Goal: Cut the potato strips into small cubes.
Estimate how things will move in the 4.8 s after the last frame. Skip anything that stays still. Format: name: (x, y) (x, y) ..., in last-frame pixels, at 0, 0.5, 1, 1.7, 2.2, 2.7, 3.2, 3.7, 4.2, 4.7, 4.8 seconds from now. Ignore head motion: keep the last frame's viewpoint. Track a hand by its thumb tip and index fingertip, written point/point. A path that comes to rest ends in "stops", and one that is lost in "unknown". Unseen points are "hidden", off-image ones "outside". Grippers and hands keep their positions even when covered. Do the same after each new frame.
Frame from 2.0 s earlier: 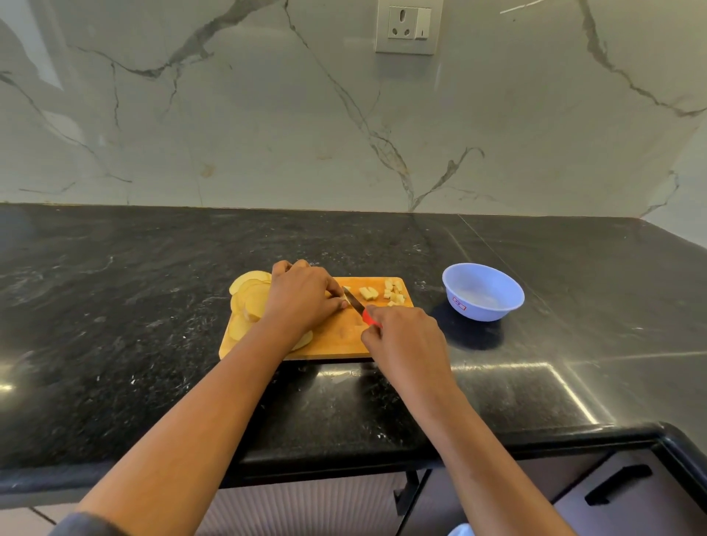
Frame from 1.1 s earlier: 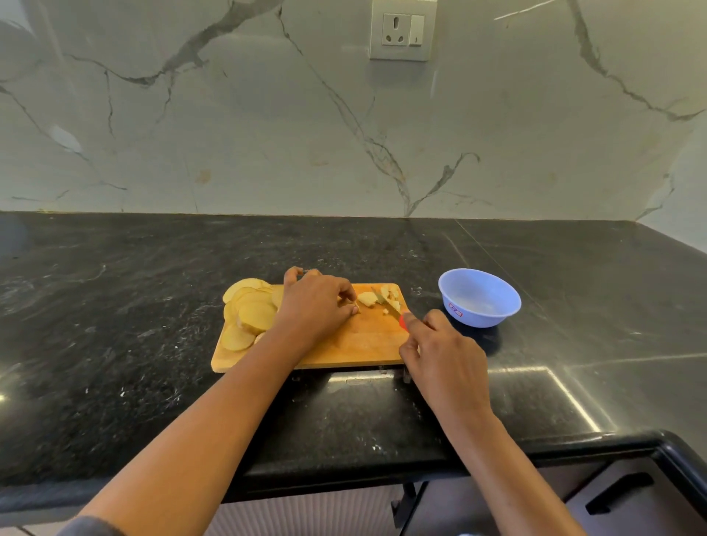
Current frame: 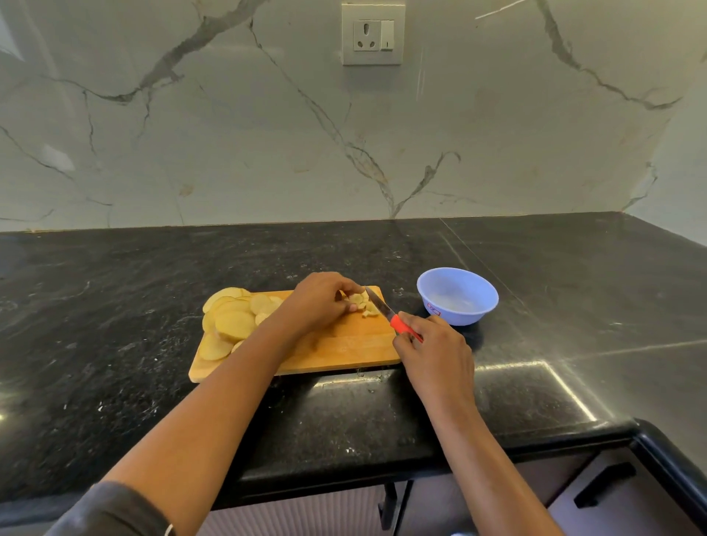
red-handled knife: (393, 318) (396, 318) (397, 318) (405, 316) (405, 315) (408, 316) (398, 314) (406, 316) stops
bunch of diced potato: (357, 301) (357, 300) (362, 301) (362, 299) (372, 299) (371, 298) (363, 299) stops
left hand: (357, 302)/(362, 284) (349, 285)/(358, 277) (350, 302)/(353, 298) (348, 279)/(359, 269) (363, 296)/(366, 288) (357, 290)/(365, 277) (346, 287)/(348, 277) (348, 296)/(347, 294) (343, 296)/(344, 283) stops
right hand: (401, 326)/(400, 303) (405, 326)/(403, 306) (403, 326)/(404, 306) (416, 327)/(413, 311) (415, 325)/(414, 304) (419, 323)/(417, 302) (407, 319)/(405, 293) (415, 320)/(412, 300) (417, 313)/(414, 310) (423, 314)/(422, 306) (419, 316)/(421, 306)

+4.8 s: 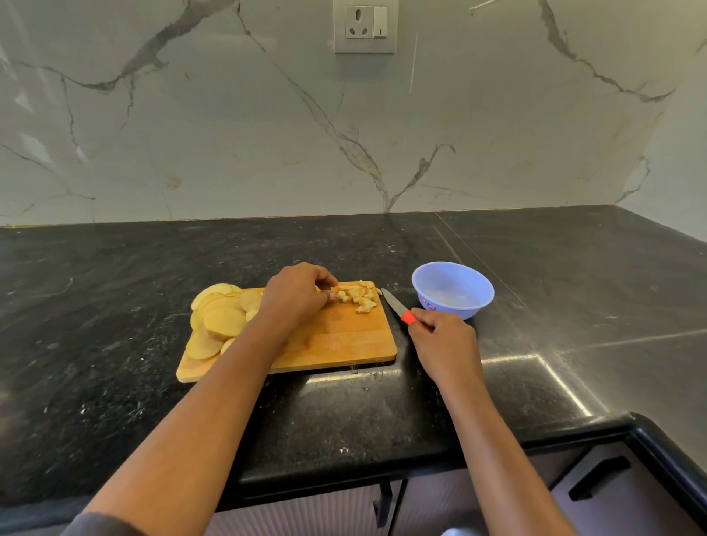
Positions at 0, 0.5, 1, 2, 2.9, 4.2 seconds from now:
red-handled knife: (405, 314) (392, 310) (386, 309) (394, 302) (358, 300) (386, 290)
left hand: (335, 289)/(336, 277) (336, 287)/(337, 274) (346, 286)/(355, 272) (345, 286)/(339, 281) (245, 266)/(251, 260) (295, 284)/(297, 270)
right hand: (414, 311)/(415, 301) (404, 324)/(397, 296) (401, 324)/(391, 296) (404, 313)/(400, 286) (370, 316)/(360, 287) (399, 308)/(394, 280)

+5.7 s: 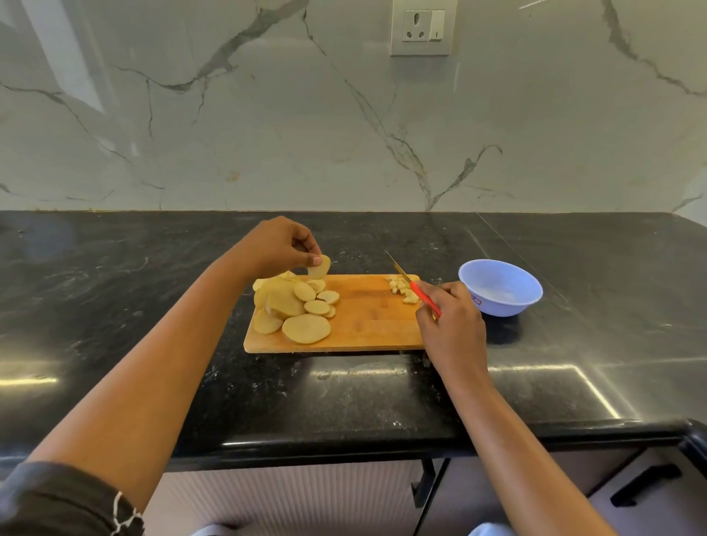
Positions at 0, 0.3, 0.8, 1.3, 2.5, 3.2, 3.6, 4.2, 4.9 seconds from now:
red-handled knife: (413, 286) (431, 287) (418, 291) (410, 295) (384, 301) (389, 299) (386, 305) (377, 303) (416, 310)
small round potato slice: (319, 266) (375, 296) (373, 301) (369, 297) stops
left hand: (322, 259)/(321, 259) (372, 286)/(376, 280) (372, 293)/(368, 270) (366, 292)/(363, 278) (369, 307)/(370, 298) (367, 308)/(369, 299) (366, 306)/(370, 297) (363, 307)/(369, 297) (352, 291)/(371, 273)
right hand: (423, 300)/(419, 274) (444, 303)/(438, 279) (430, 305)/(424, 279) (420, 310)/(412, 283) (390, 301)/(382, 299) (397, 304)/(385, 291) (389, 305)/(380, 283) (379, 307)/(373, 298) (426, 326)/(415, 297)

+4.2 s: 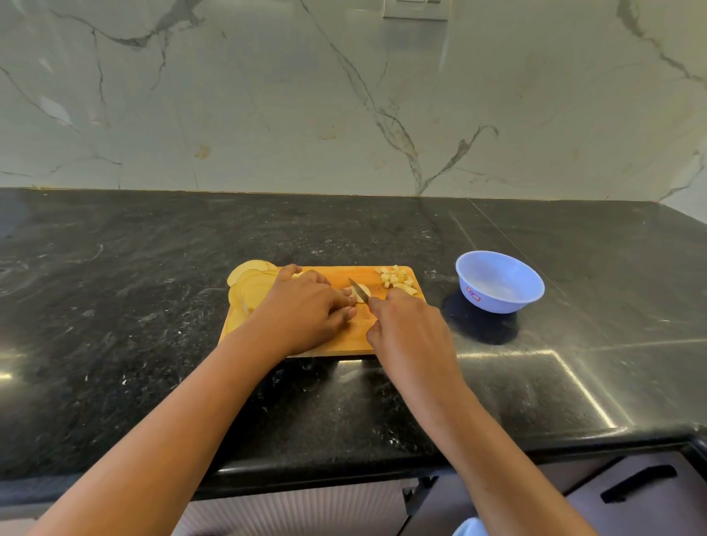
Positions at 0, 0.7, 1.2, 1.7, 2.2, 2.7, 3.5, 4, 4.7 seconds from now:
red-handled knife: (369, 302) (413, 310) (418, 304) (415, 305) (415, 308) (414, 309) (405, 313) (410, 313) (403, 318)
left hand: (353, 305)/(359, 292) (340, 286)/(360, 266) (352, 292)/(366, 286) (368, 285)/(360, 278) (375, 286)/(372, 274) (365, 267)/(364, 262) (370, 282)/(365, 275) stops
right hand: (372, 306)/(365, 296) (425, 328)/(412, 295) (423, 323)/(420, 289) (419, 323)/(419, 289) (419, 326)/(417, 291) (418, 326)/(418, 292) (409, 326)/(403, 291) (413, 331)/(411, 297) (409, 332)/(400, 301)

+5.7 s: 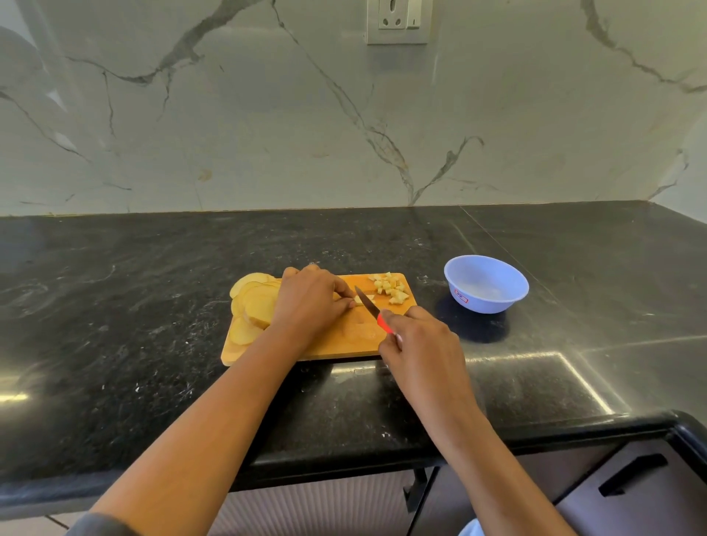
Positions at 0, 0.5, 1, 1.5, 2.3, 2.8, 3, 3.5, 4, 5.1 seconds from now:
red-handled knife: (379, 317) (380, 326) (371, 319) (380, 325) (424, 297) (449, 282) (447, 282) (444, 281) (423, 293) (404, 293)
small round potato slice: (363, 300) (363, 300) (363, 300) (366, 298) (377, 284) hidden hidden hidden hidden hidden
left hand: (357, 291)/(351, 282) (356, 293)/(351, 287) (351, 291)/(345, 287) (353, 288)/(347, 285) (362, 274)/(363, 268) (395, 268)/(390, 265) (390, 269)/(390, 267) (376, 251)/(379, 250) (380, 265)/(389, 245) (313, 275)/(323, 262)
right hand: (380, 323)/(375, 293) (385, 334)/(378, 299) (373, 321)/(368, 289) (396, 376)/(385, 334) (439, 313)/(428, 289) (462, 301)/(453, 274) (460, 301)/(453, 275) (457, 300)/(450, 273) (443, 320)/(428, 287) (421, 314)/(410, 286)

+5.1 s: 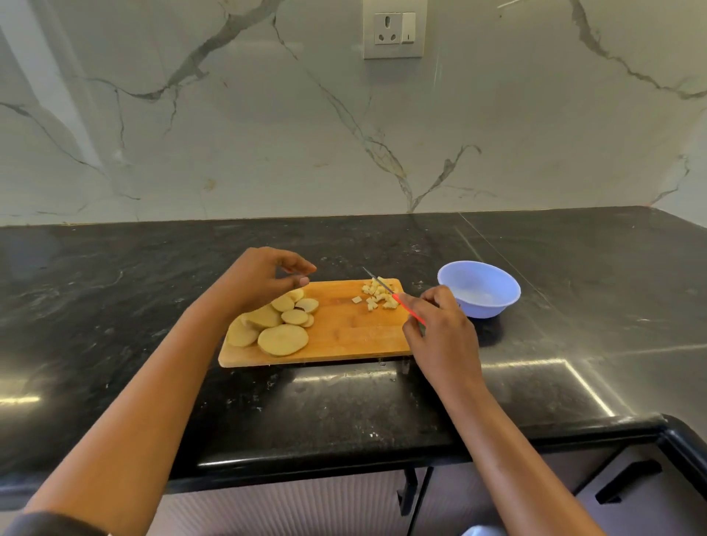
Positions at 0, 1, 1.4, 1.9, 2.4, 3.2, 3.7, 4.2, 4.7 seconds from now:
red-handled knife: (395, 297) (387, 296) (378, 305) (360, 317) (364, 336) (346, 321) (368, 351) (413, 318) (411, 320)
round potato slice: (307, 305) (342, 308) (338, 312) stops
left hand: (308, 280)/(317, 268) (343, 296)/(347, 290) (338, 311)/(340, 297) (340, 318)/(348, 306) (338, 321)/(342, 312) (334, 321)/(341, 312) (335, 316)/(339, 310) (348, 318)/(369, 307) (337, 316)/(351, 290)
right hand: (411, 319)/(401, 291) (398, 315)/(391, 287) (392, 322)/(383, 297) (370, 320)/(357, 295) (362, 339)/(356, 303) (347, 322)/(339, 291) (377, 361)/(358, 326) (425, 337)/(413, 308) (421, 344)/(414, 312)

